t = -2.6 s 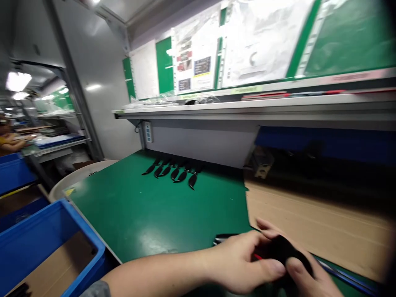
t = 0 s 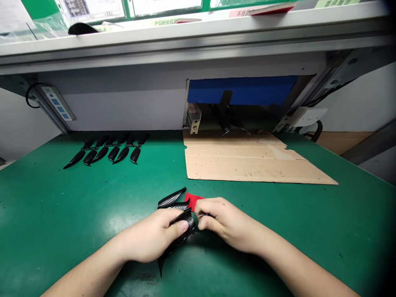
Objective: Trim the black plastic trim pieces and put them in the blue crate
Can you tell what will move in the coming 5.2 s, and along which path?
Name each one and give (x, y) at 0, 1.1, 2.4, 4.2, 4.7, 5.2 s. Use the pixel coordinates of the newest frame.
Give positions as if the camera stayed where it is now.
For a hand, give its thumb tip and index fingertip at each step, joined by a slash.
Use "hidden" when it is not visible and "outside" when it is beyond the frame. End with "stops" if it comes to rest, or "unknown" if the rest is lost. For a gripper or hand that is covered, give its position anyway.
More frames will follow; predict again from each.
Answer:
blue and black utility knife: (202, 215) (236, 198) outside hidden hidden hidden
pair of black curved trim pieces: (178, 235) (178, 221) outside hidden hidden hidden
left hand: (191, 220)/(193, 231) (183, 201)/(190, 208) unknown
right hand: (196, 218)/(205, 224) (187, 210)/(199, 208) outside unknown

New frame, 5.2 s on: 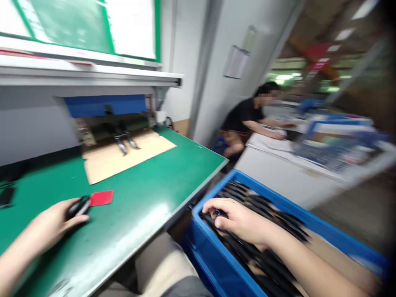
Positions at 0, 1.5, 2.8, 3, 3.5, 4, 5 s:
blue and black utility knife: (217, 213) (103, 171) hidden hidden (95, 177) (104, 173) (83, 185)
pair of black curved trim pieces: (78, 209) (7, 172) (9, 174) (9, 175) (6, 178) (4, 176) outside
left hand: (93, 210)/(87, 203) (42, 197)/(44, 187) (41, 199)/(42, 188) (39, 197)/(40, 186) (40, 194)/(43, 183) (39, 195)/(32, 187) (28, 201)/(22, 188)
right hand: (208, 219)/(205, 214) (65, 192)/(85, 194) (62, 187)/(83, 196) (66, 187)/(86, 196) (65, 201)/(71, 206) (63, 196)/(84, 196) (59, 199)/(85, 193)

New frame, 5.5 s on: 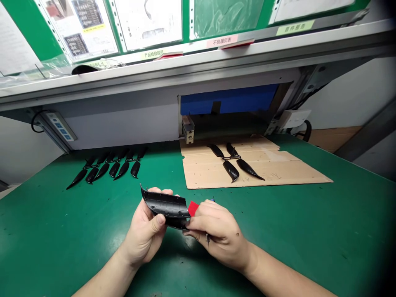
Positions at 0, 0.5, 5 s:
left hand: (163, 212)/(159, 191) (172, 209)/(169, 192) unknown
right hand: (188, 229)/(186, 230) (183, 227)/(185, 210) (151, 246)/(152, 224)

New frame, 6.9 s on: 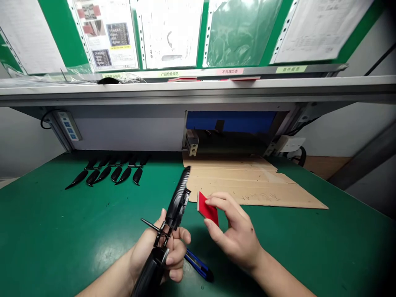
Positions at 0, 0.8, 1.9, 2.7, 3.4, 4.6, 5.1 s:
red rectangular pad: (209, 210) (187, 224) (186, 228) (206, 209) (212, 228) stops
black trim pieces on a runner: (165, 233) (163, 229) (167, 232) (173, 241) (178, 283) (171, 226) (178, 233)
left hand: (169, 211)/(189, 242) (175, 219)/(169, 253) (177, 219)/(174, 249) (179, 227)/(193, 239) (188, 254)/(186, 213) (163, 204)/(164, 215) (171, 213)/(168, 221)
right hand: (208, 219)/(205, 206) (189, 238)/(178, 223) (193, 231)/(181, 220) (211, 219)/(194, 211) (187, 285)/(188, 246) (204, 204)/(204, 199) (193, 236)/(190, 224)

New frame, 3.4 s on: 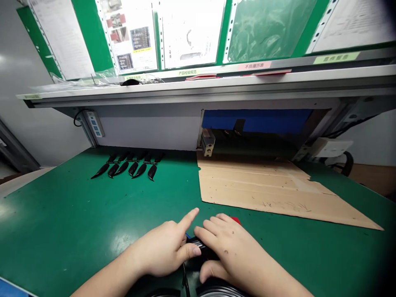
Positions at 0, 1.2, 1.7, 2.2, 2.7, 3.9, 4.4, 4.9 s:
black trim pieces on a runner: (191, 268) (186, 213) (188, 221) (185, 218) (190, 225) (199, 223) (201, 227) (205, 232)
left hand: (200, 247)/(199, 210) (177, 197)/(178, 208) (185, 207)/(181, 215) (182, 204)/(176, 216) (188, 214)/(182, 229) (188, 206)/(181, 187) (96, 167)/(101, 167) (203, 235)/(195, 206)
right hand: (198, 277)/(200, 241) (218, 202)/(219, 198) (206, 232)/(203, 220) (213, 216)/(213, 208) (215, 229)/(207, 225) (193, 242)/(191, 226) unknown

